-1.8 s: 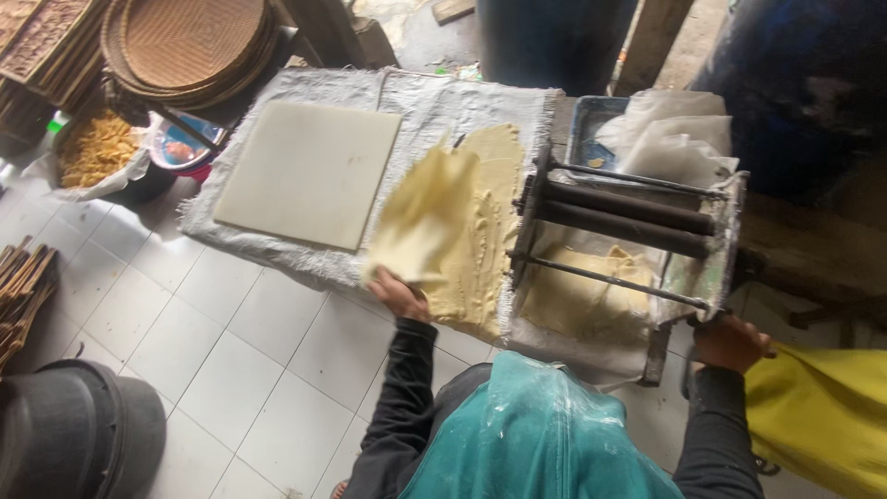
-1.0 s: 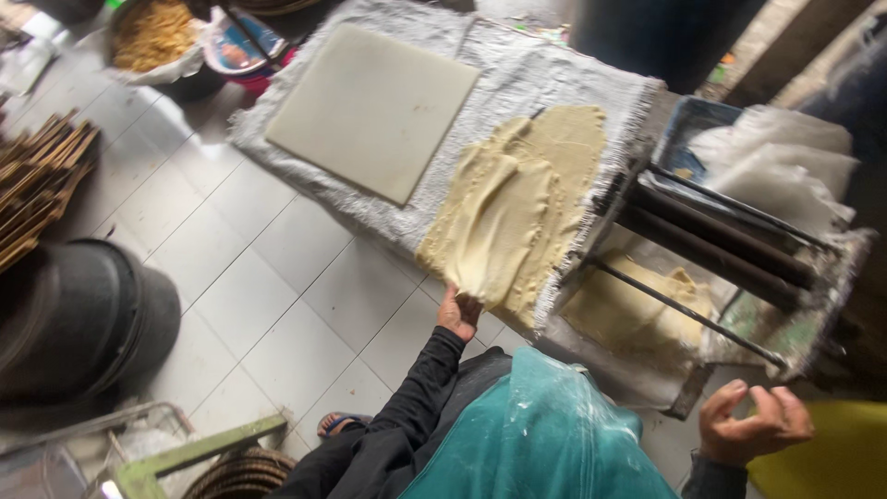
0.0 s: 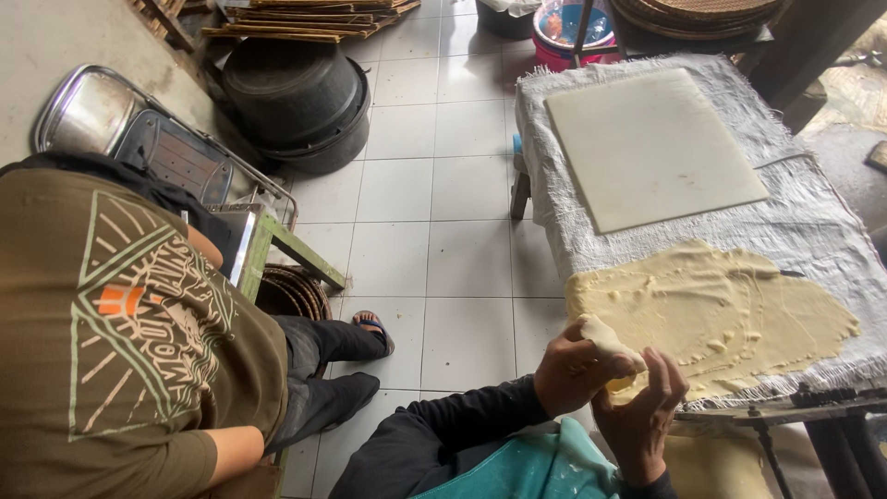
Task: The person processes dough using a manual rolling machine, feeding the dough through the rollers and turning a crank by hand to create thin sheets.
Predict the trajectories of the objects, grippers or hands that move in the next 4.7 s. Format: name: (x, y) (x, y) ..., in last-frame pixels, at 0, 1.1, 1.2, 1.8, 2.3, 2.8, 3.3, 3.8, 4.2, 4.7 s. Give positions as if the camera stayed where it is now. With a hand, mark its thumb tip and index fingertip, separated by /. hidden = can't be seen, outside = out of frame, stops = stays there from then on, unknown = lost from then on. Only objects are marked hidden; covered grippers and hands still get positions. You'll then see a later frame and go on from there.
thin yellow dough sheet: (610, 353) (724, 249) (696, 232) (665, 326) (691, 335) stops
left hand: (626, 369)/(625, 362) (659, 213)/(668, 217) (631, 228)/(637, 233) (552, 336)/(550, 342) (603, 421)/(592, 422) (645, 479)/(640, 470) (674, 495)/(689, 475) outside outside outside
right hand: (600, 375)/(650, 353) (803, 303)/(801, 306) (750, 317)/(753, 313) (607, 412)/(615, 401) outside outside outside outside outside outside

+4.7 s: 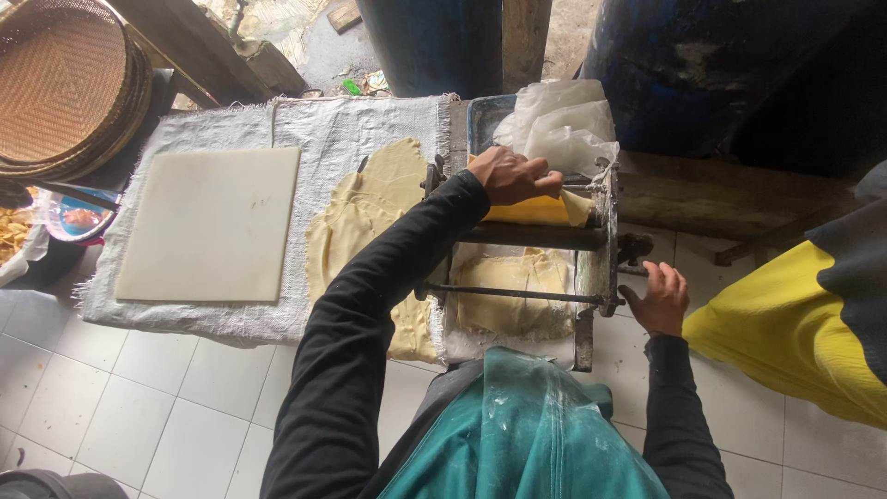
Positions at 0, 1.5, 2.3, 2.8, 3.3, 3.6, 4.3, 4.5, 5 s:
thin yellow dough sheet: (538, 208) (528, 209) (528, 220) (526, 218) (524, 215) (532, 211) (531, 239) (518, 267) (518, 271)
metal crank handle of the dough roller: (633, 258) (677, 244) (656, 212) (640, 222) (632, 263) (639, 300) (650, 221) (633, 236) (660, 304)
left hand: (551, 181)/(552, 177) (486, 233)/(512, 221) (476, 246)/(484, 236) (511, 239)/(504, 229) (505, 249)/(494, 241) (481, 258)/(494, 254) (490, 292)/(492, 299) (486, 302)/(484, 296) (487, 322)/(473, 314)
right hand: (626, 285)/(649, 266) (702, 234)/(740, 218) (677, 167)/(703, 158) (648, 184)/(657, 181) (627, 253)/(628, 254) (645, 343)/(660, 344) (666, 175)/(687, 179) (633, 214)/(637, 216) (688, 342)/(704, 350)

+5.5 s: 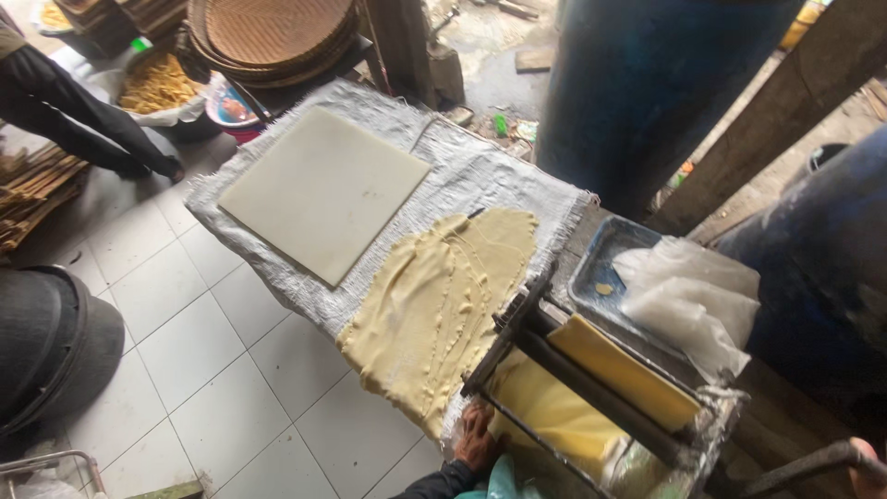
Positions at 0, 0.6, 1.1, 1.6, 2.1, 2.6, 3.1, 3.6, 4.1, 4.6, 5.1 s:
metal crank handle of the dough roller: (804, 464) outside outside (755, 435) outside outside (807, 449) (743, 464) outside (783, 434) (724, 490)
left hand: (511, 434)/(497, 411) (509, 434)/(496, 427) (512, 434)/(497, 432) (543, 397)/(526, 390) (527, 420)/(518, 404) (517, 433)/(506, 424) (510, 437)/(501, 419) (512, 438)/(499, 427) (518, 433)/(503, 435) stops
right hand: (758, 405)/(779, 413) outside outside (787, 396)/(797, 397) outside outside (863, 412)/outside (764, 424)/(770, 432) outside (862, 396)/(868, 415) outside

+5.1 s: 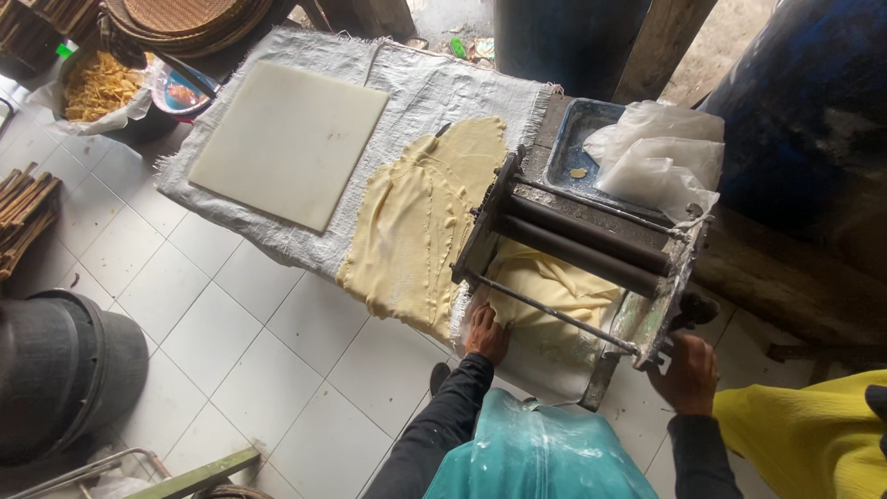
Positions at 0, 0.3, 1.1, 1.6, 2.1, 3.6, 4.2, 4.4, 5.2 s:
thin yellow dough sheet: (547, 291) (543, 294) (276, 411) (280, 375) (320, 180) (396, 229) stops
thin yellow dough sheet: hidden hidden (477, 323) (477, 323) (477, 323) (546, 301) (501, 360) (529, 349) (608, 217)
left hand: (510, 324)/(499, 325) (517, 332)/(514, 333) (318, 404)/(312, 382) (294, 380)/(286, 365) (235, 198)/(249, 178) (459, 344)/(464, 337) (493, 350)/(489, 329) (506, 323)/(509, 315) (644, 195)/(638, 180)
right hand: (653, 355)/(673, 348) (596, 391)/(621, 378) (337, 413)/(329, 372) (322, 353)/(314, 337) (355, 178)/(358, 177) (548, 283)/(563, 275) (526, 359)/(519, 350) (574, 359)/(568, 347) (680, 326)/(710, 314)

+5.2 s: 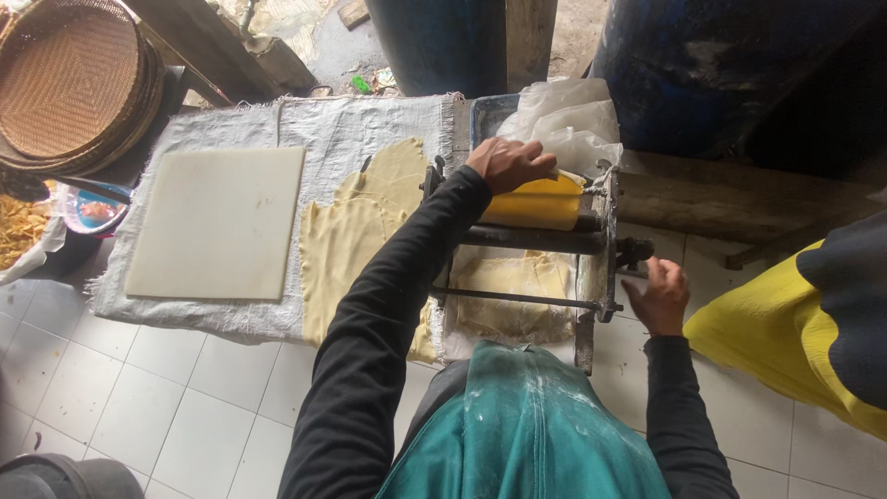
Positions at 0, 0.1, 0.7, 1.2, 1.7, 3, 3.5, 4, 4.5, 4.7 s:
thin yellow dough sheet: (534, 204) (532, 202) (522, 200) (514, 212) (521, 206) (520, 219) (523, 219) (524, 218) (507, 263) (506, 270)
metal crank handle of the dough roller: (633, 259) (633, 258) (632, 292) (645, 287) (663, 255) (645, 207) (633, 280) (652, 284) (624, 236) (626, 270)
left hand: (552, 177)/(543, 165) (549, 175)/(540, 162) (536, 139)/(526, 115) (479, 295)/(504, 293) (479, 233)/(493, 221) (516, 239)/(527, 225) (485, 256)/(500, 245) (485, 287)/(482, 278) (478, 310)/(474, 300) (475, 320)/(474, 315)
right hand: (627, 281)/(648, 262) (621, 289)/(643, 266) (650, 328)/(672, 352) (691, 295)/(719, 310) (712, 233)/(744, 243) (654, 165)/(672, 156) (629, 280)/(636, 288) (696, 292)/(717, 295) (632, 207)/(632, 206) (614, 287)/(622, 286)

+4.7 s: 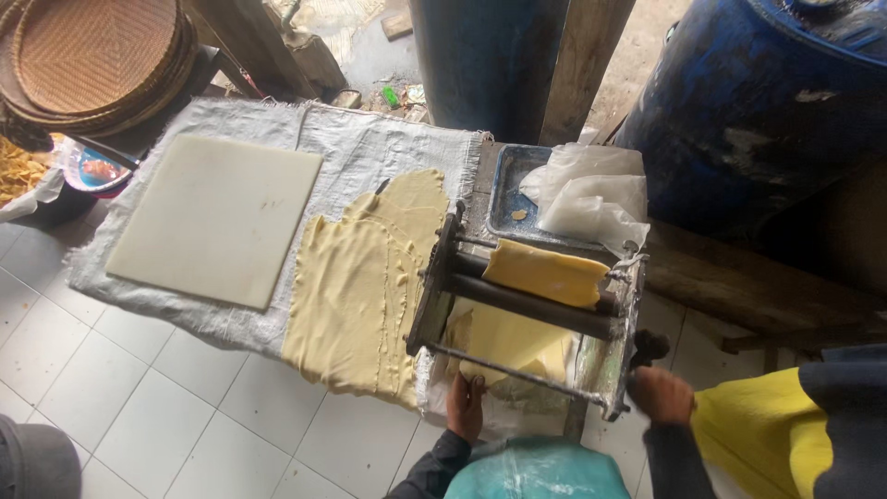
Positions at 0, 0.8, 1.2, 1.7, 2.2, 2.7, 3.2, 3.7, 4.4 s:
thin yellow dough sheet: (520, 333) (510, 374) (514, 349) (508, 355) (507, 356) (509, 353) (512, 356) (522, 354) (505, 396)
metal crank handle of the dough roller: (646, 355) (669, 339) (645, 388) (698, 362) (648, 351) (666, 416) (711, 321) (665, 345) (631, 386)
left hand: (477, 378)/(477, 372) (478, 381)/(468, 373) (476, 388)/(466, 380) (479, 391)/(469, 383) (473, 393)/(465, 384) (477, 393)/(469, 385) (481, 394)/(472, 392) (478, 390)/(471, 387) (479, 423)/(482, 424)
right hand: (630, 372)/(638, 371) (689, 284)/(700, 294) (646, 433)/(659, 431) (754, 345)/(777, 363) (646, 331)/(649, 333) (690, 466)/(708, 477) (732, 280)/(754, 286) (661, 327)/(664, 324) (621, 446)/(639, 431)

